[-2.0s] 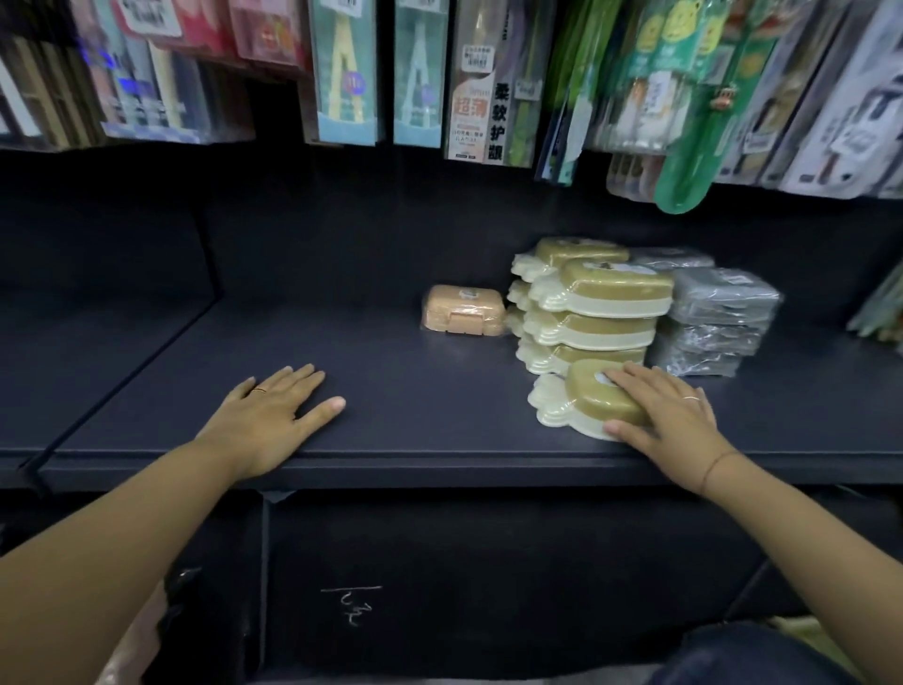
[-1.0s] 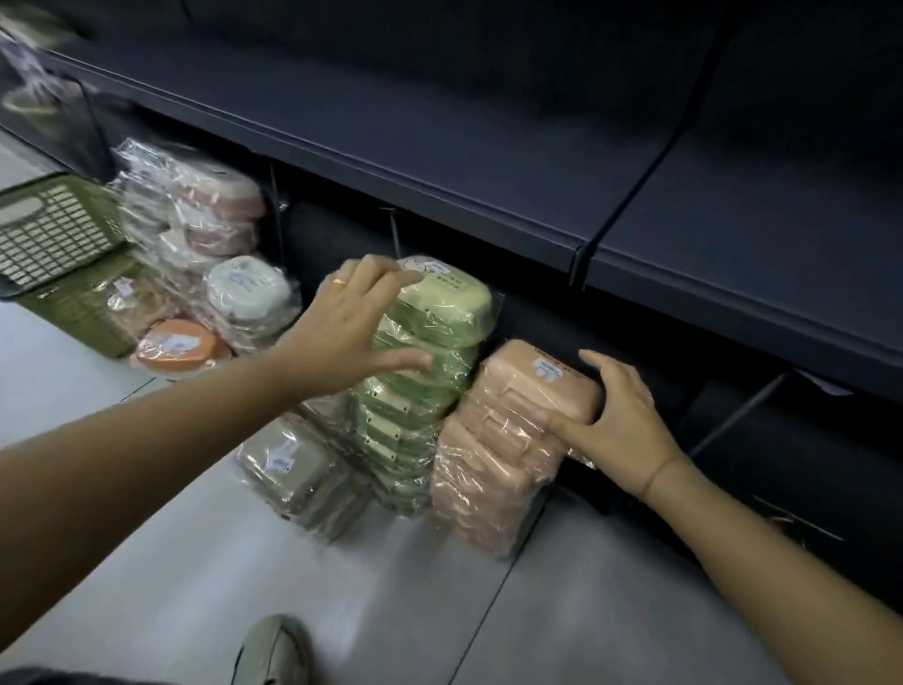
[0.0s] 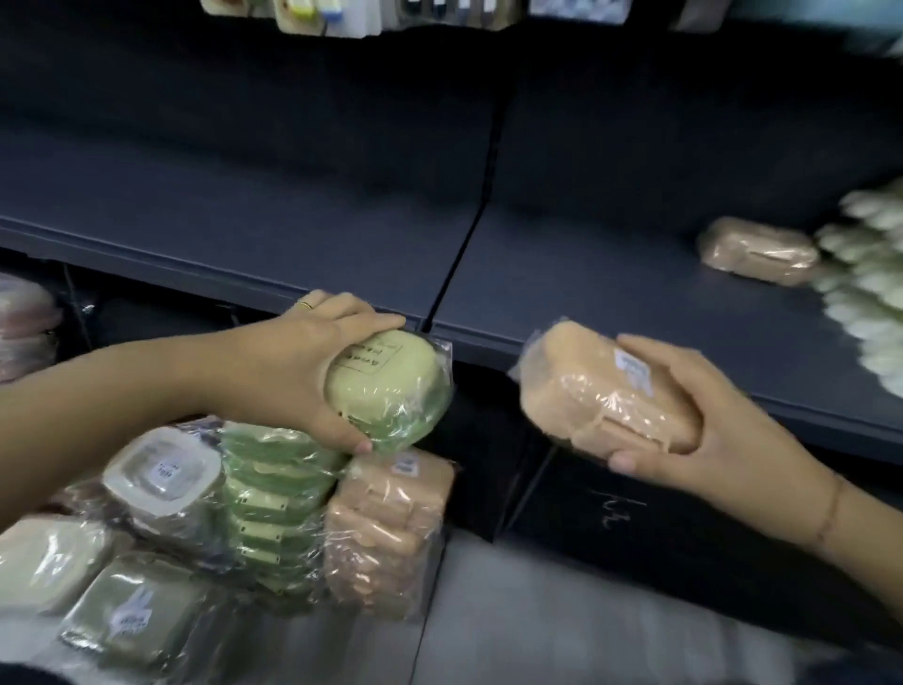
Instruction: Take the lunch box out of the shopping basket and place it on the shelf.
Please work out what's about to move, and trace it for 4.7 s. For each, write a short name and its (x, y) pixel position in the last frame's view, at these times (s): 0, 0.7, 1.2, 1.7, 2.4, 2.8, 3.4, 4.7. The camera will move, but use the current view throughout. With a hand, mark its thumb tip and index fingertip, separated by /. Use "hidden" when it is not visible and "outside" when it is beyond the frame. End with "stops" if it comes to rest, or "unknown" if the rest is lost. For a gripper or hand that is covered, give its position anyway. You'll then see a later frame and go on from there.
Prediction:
wrapped green box: (389, 388) (580, 296) (585, 292) (589, 280) (641, 235) (642, 244) stops
wrapped peach box: (607, 395) (747, 279) (754, 282) stops
wrapped green box: (282, 445) (282, 445) (282, 445) (282, 445) (282, 445) (284, 428) (317, 419) (597, 283)
wrapped peach box: (397, 487) (397, 487) (397, 487) (397, 487) (397, 487) (392, 483) (429, 461) (749, 222)
left hand: (377, 463)/(413, 314) (611, 325)/(590, 250) (598, 308)/(579, 245) (586, 320)/(543, 262) (553, 325)/(538, 287) (298, 435)/(291, 364) (317, 465)/(334, 364) (597, 313)/(587, 247)
right hand: (614, 486)/(610, 340) (740, 302)/(754, 253) (752, 313)/(753, 258) (617, 294)/(612, 242) (596, 254)/(619, 209) (376, 522)/(407, 428) (411, 515)/(433, 414) (745, 234)/(760, 187)

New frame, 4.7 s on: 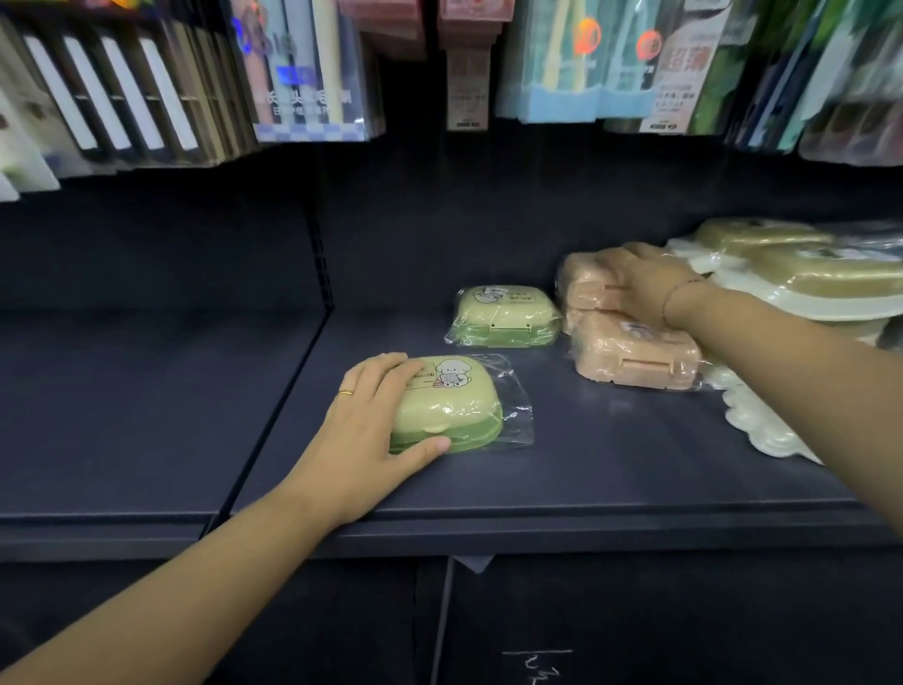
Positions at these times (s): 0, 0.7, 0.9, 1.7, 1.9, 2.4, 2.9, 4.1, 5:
wrapped green box: (444, 403) (500, 283) (494, 285) (505, 284) stops
wrapped green box: outside outside outside outside outside outside outside (466, 423) (495, 362)
wrapped peach box: outside outside outside outside outside outside outside (628, 324) (641, 348)
left hand: (450, 439)/(428, 359) (454, 443)/(415, 370) (452, 442)/(426, 385) (200, 566)/(219, 511) outside/(87, 683) outside/(119, 647) outside/(168, 679) (440, 474)/(397, 363) (374, 474)/(363, 411)
right hand: (598, 298)/(598, 249) (503, 336)/(508, 245) (502, 325)/(499, 249) outside/(259, 565) outside outside outside/(331, 617) (590, 370)/(598, 278) (496, 390)/(487, 332)

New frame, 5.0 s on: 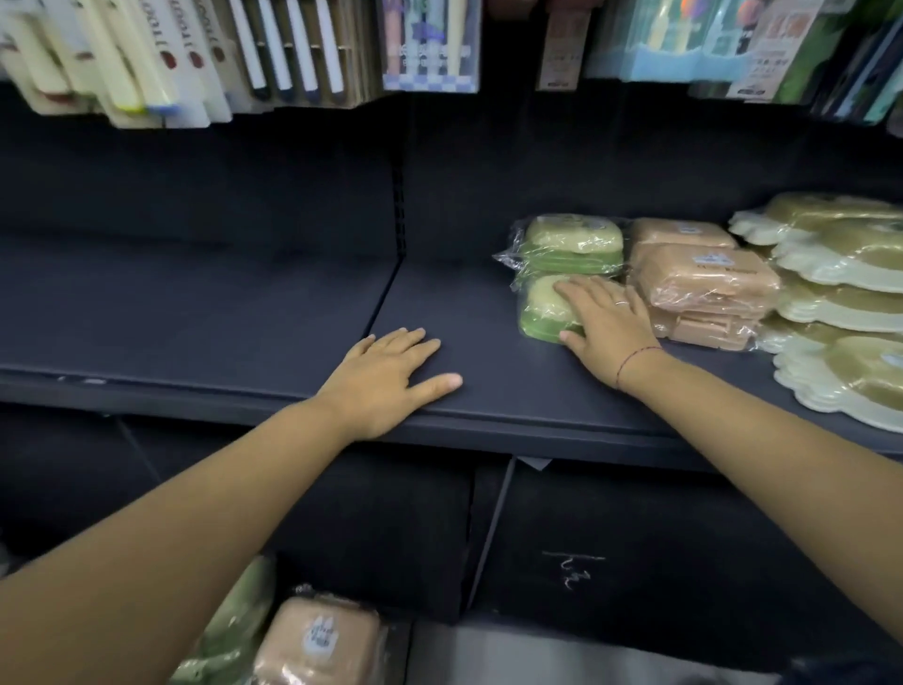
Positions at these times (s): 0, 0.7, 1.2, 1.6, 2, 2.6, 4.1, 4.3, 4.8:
wrapped green box: (562, 306) (576, 319) stops
wrapped green box: (237, 605) (231, 590) (254, 585) (420, 417) (533, 375) (523, 360) (579, 280) stops
wrapped peach box: (319, 643) (304, 643) (352, 640) (633, 318) (694, 216) (683, 212) stops
wrapped green box: (186, 667) (186, 667) (186, 667) (186, 667) (186, 667) (186, 667) (186, 667) (186, 667) (223, 622)
wrapped peach box: (315, 684) (315, 684) (315, 684) (315, 684) (315, 684) (315, 684) (315, 684) (315, 684) (306, 666)
left hand: (460, 378)/(444, 334) (205, 667)/(234, 530) (213, 672)/(263, 513) (418, 500)/(425, 345) (541, 421)/(535, 314) (524, 386)/(478, 297) (372, 486)/(371, 418) (256, 630)/(263, 543) outside/(253, 550)
right hand: (560, 330)/(557, 278) outside/(329, 582) outside/(350, 577) (635, 363)/(637, 269) (686, 236)/(711, 183) (660, 211)/(678, 179) (438, 415)/(444, 349) outside/(318, 587) outside/(325, 603)

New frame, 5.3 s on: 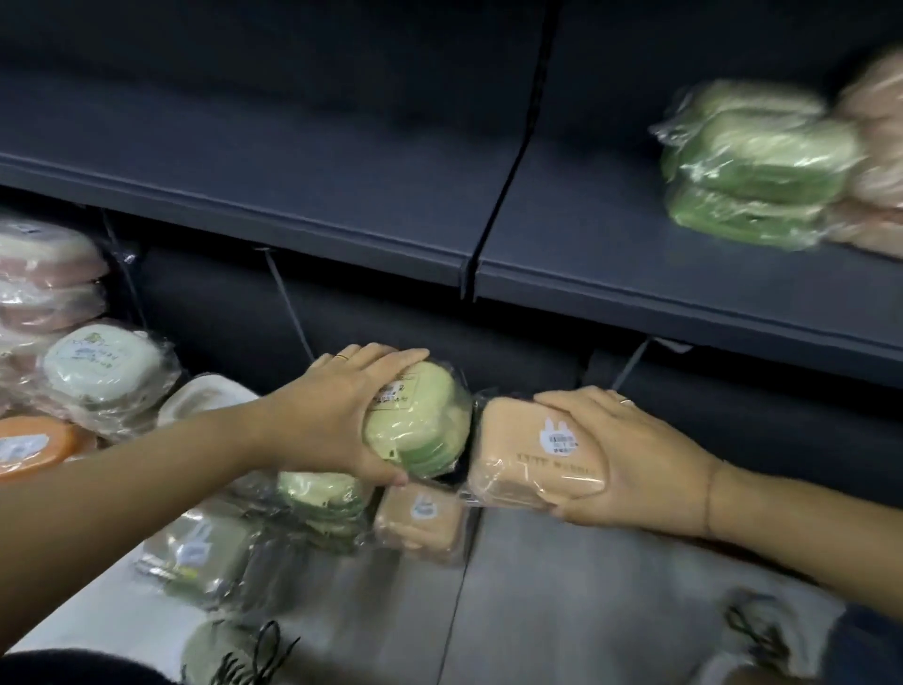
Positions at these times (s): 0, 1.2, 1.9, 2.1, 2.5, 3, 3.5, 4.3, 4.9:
wrapped green box: (415, 417) (625, 200) (631, 212) (626, 213) (795, 102) (741, 78) (756, 69) stops
wrapped peach box: (536, 452) outside outside stops
wrapped green box: (325, 491) (325, 491) (325, 491) (325, 491) (325, 491) (325, 491) (325, 491) (347, 474) (394, 441)
wrapped peach box: (420, 517) (420, 517) (420, 517) (420, 517) (420, 517) (420, 517) (420, 517) (410, 516) (486, 486)
left hand: (412, 490)/(433, 346) (617, 236)/(595, 166) (614, 233)/(578, 151) (603, 240)/(578, 170) (608, 232)/(581, 209) (600, 248)/(583, 206) (523, 280)/(518, 245) (341, 514)/(362, 423) (386, 500)/(405, 380)
right hand: (545, 522)/(524, 399) outside (713, 200)/(723, 108) (594, 263)/(614, 172) (754, 165)/(801, 61) (729, 104)/(750, 38) (555, 194)/(565, 128) (398, 553)/(417, 477) (485, 538)/(468, 425)

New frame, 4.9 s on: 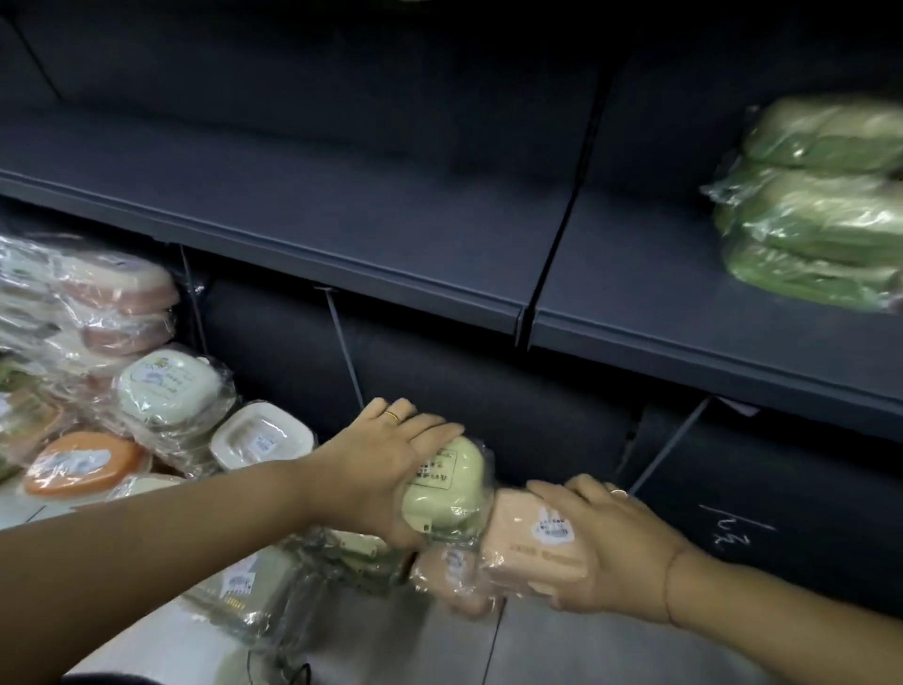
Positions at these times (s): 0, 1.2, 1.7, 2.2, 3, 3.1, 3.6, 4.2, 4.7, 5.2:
wrapped green box: (446, 487) (674, 249) (685, 250) (636, 269) (844, 174) (831, 180) hidden hidden (873, 173) (873, 173)
wrapped peach box: (536, 541) outside outside stops
wrapped green box: (360, 552) hidden hidden hidden hidden hidden (380, 527) (399, 529) (596, 464) (784, 291)
wrapped peach box: (451, 576) hidden hidden hidden hidden hidden (455, 564) (456, 552) (786, 540) outside
left hand: (436, 548)/(456, 424) (675, 281)/(654, 222) (676, 275)/(650, 217) (616, 289)/(575, 246) (615, 297)/(571, 250) (614, 295)/(571, 255) (392, 558)/(381, 499) (389, 563)/(407, 478) (592, 558)/(623, 375) (755, 368)/(782, 204)
right hand: (536, 598)/(518, 473) outside (873, 135)/(901, 62) (618, 318)/(631, 207) (829, 220)/(848, 127) (807, 224)/(854, 110) (453, 606)/(469, 516) (460, 598)/(471, 518) (811, 619)/(710, 467) outside

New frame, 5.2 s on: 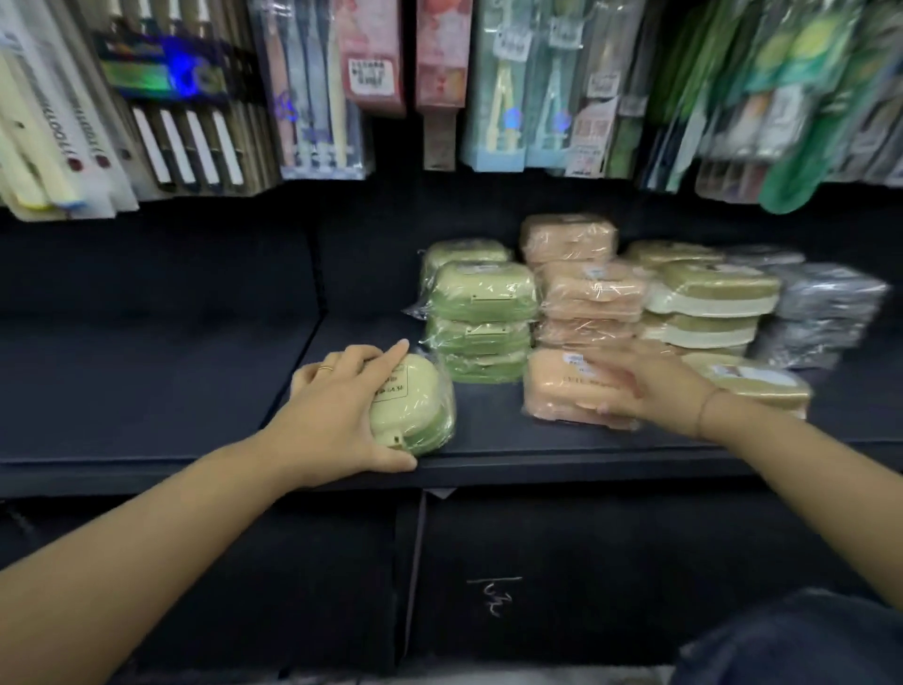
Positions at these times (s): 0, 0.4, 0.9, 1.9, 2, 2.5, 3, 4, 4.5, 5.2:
wrapped green box: (402, 404) (390, 410) (379, 404) (380, 404) (378, 404) (370, 408) (460, 226) hidden hidden hidden
wrapped peach box: (578, 386) (568, 380) (576, 395) (575, 253) (570, 255) (554, 258) (554, 258) hidden hidden hidden
left hand: (424, 460)/(409, 331) (398, 440)/(380, 362) (382, 431)/(356, 357) (383, 430)/(355, 358) (382, 431)/(351, 356) (363, 426)/(331, 355) (363, 425)/(357, 380) (199, 680)/(199, 650) outside outside/(259, 677)
right hand: (591, 408)/(579, 350) (557, 401)/(576, 356) (579, 432)/(585, 358) (591, 277)/(603, 218) (588, 282)/(599, 214) (379, 451)/(383, 356) (449, 263)/(487, 192) outside/(232, 664) outside outside

